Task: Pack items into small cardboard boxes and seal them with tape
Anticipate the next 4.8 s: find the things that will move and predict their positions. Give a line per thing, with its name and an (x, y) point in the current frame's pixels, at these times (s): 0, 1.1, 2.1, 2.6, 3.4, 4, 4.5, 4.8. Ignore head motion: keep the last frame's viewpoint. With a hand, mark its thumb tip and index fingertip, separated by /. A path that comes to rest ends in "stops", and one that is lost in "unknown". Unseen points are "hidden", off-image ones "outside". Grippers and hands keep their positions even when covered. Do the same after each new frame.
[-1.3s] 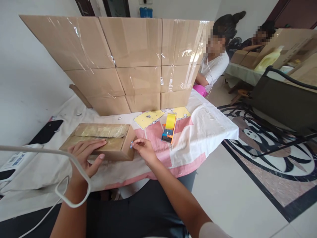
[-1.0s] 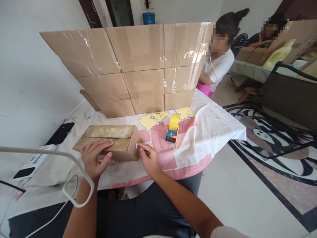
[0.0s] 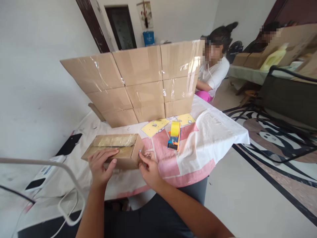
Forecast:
small taped cardboard box: (115, 151) (213, 115) (198, 99) stops
small cardboard box with taped flaps: (96, 111) (96, 111) (96, 111) (92, 110) (86, 108) (75, 104) (68, 132) (83, 136)
green and white drink carton: hidden hidden hidden hidden hidden (96, 106) (96, 127) (138, 130)
small white sticker: (140, 153) hidden (197, 102) stops
left hand: (116, 157)/(118, 154) (123, 157)/(127, 157) (101, 131)/(102, 129) unknown
right hand: (139, 163)/(137, 153) (207, 125)/(236, 118) (173, 105)/(172, 107) (90, 110)/(102, 104) unknown

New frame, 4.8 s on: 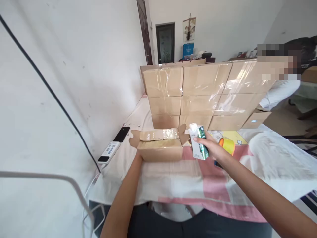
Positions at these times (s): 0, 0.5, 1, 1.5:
small cardboard box with taped flaps: (143, 133) (177, 151) (178, 151) (173, 156)
green and white drink carton: (199, 141) (235, 173) (242, 164) (181, 141)
right hand: (193, 138)/(194, 133) (236, 172)/(231, 159) (244, 166)/(244, 150) (178, 145)/(179, 133)

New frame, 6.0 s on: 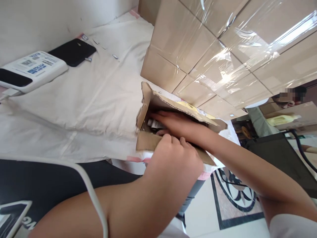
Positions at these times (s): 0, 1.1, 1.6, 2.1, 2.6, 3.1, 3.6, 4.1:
small cardboard box with taped flaps: (173, 126) (180, 124) (183, 127) (190, 136) (175, 124) (183, 117) (182, 124) (176, 120)
green and white drink carton: (155, 123) hidden hidden (186, 133) (186, 133) hidden hidden hidden
left hand: (183, 154)/(184, 157) (176, 122)/(171, 122) (171, 126)/(171, 114) unknown
right hand: (159, 129)/(150, 118) (222, 133)/(215, 126) (220, 140)/(218, 127) (219, 132)/(204, 122) (202, 118)/(196, 113) (205, 114)/(204, 104) (211, 120)/(211, 107) (215, 129)/(213, 128)

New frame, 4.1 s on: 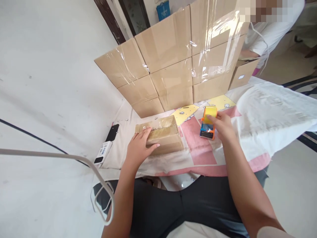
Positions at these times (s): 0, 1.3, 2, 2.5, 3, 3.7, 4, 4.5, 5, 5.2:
small cardboard box with taped flaps: (159, 136) (155, 133) (155, 133) (155, 133) (155, 133) (155, 133) (155, 134) (156, 133) (156, 133) (154, 131)
tape dispenser with yellow roll: (209, 122) (205, 125) (242, 116) (202, 120) stops
strip of clear tape: hidden (197, 152) (169, 154) (160, 146) (162, 157) (154, 125) (156, 125) (158, 122) hidden hidden
left hand: (158, 144)/(153, 128) (196, 159)/(199, 168) (169, 159)/(172, 164) (157, 145)/(161, 147) (158, 154)/(162, 158) (144, 147)/(143, 141) (159, 140)/(163, 134) (161, 140)/(163, 133) (160, 143)/(164, 139) (158, 143)/(162, 138)
right hand: (207, 116)/(210, 114) (223, 114)/(209, 119) (266, 105)/(249, 105) (201, 115)/(206, 107) (163, 146)/(162, 142) (155, 119)/(158, 123) (157, 120)/(159, 121) (160, 120)/(163, 116) (197, 97)/(195, 99) (227, 97)/(226, 98)

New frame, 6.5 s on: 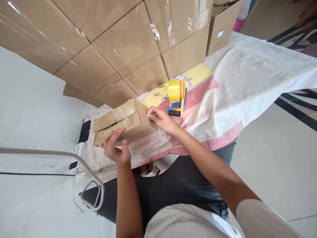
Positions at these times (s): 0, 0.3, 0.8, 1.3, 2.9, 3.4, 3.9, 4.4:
small cardboard box with taped flaps: (124, 124) (122, 123) (123, 123) (123, 123) (119, 131) (252, 44) (224, 23) (224, 23)
small white sticker: (149, 116) (148, 114) (147, 113) (148, 114) (145, 132) hidden hidden hidden
left hand: (125, 139)/(122, 132) (130, 138)/(126, 131) (128, 139)/(127, 131) (128, 138)/(127, 130) (110, 146)/(101, 139) (131, 144)/(127, 136) (138, 143)/(137, 135) (86, 119)/(91, 117)
right hand: (147, 115)/(150, 117) (149, 116)/(150, 117) (150, 118)/(145, 116) (154, 122)/(144, 115) (142, 151)/(139, 107) (255, 78)/outside (226, 59)/(239, 39) (138, 93)/(141, 88)

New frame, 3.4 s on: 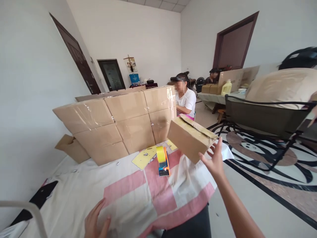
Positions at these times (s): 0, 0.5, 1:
small cardboard box with taped flaps: (192, 138) (182, 123) (182, 123)
left hand: (109, 216)/(106, 204) (118, 214)/(118, 202) (70, 178)/(73, 176)
right hand: (197, 153)/(219, 138) (186, 138)/(190, 130) (132, 153)/(135, 150)

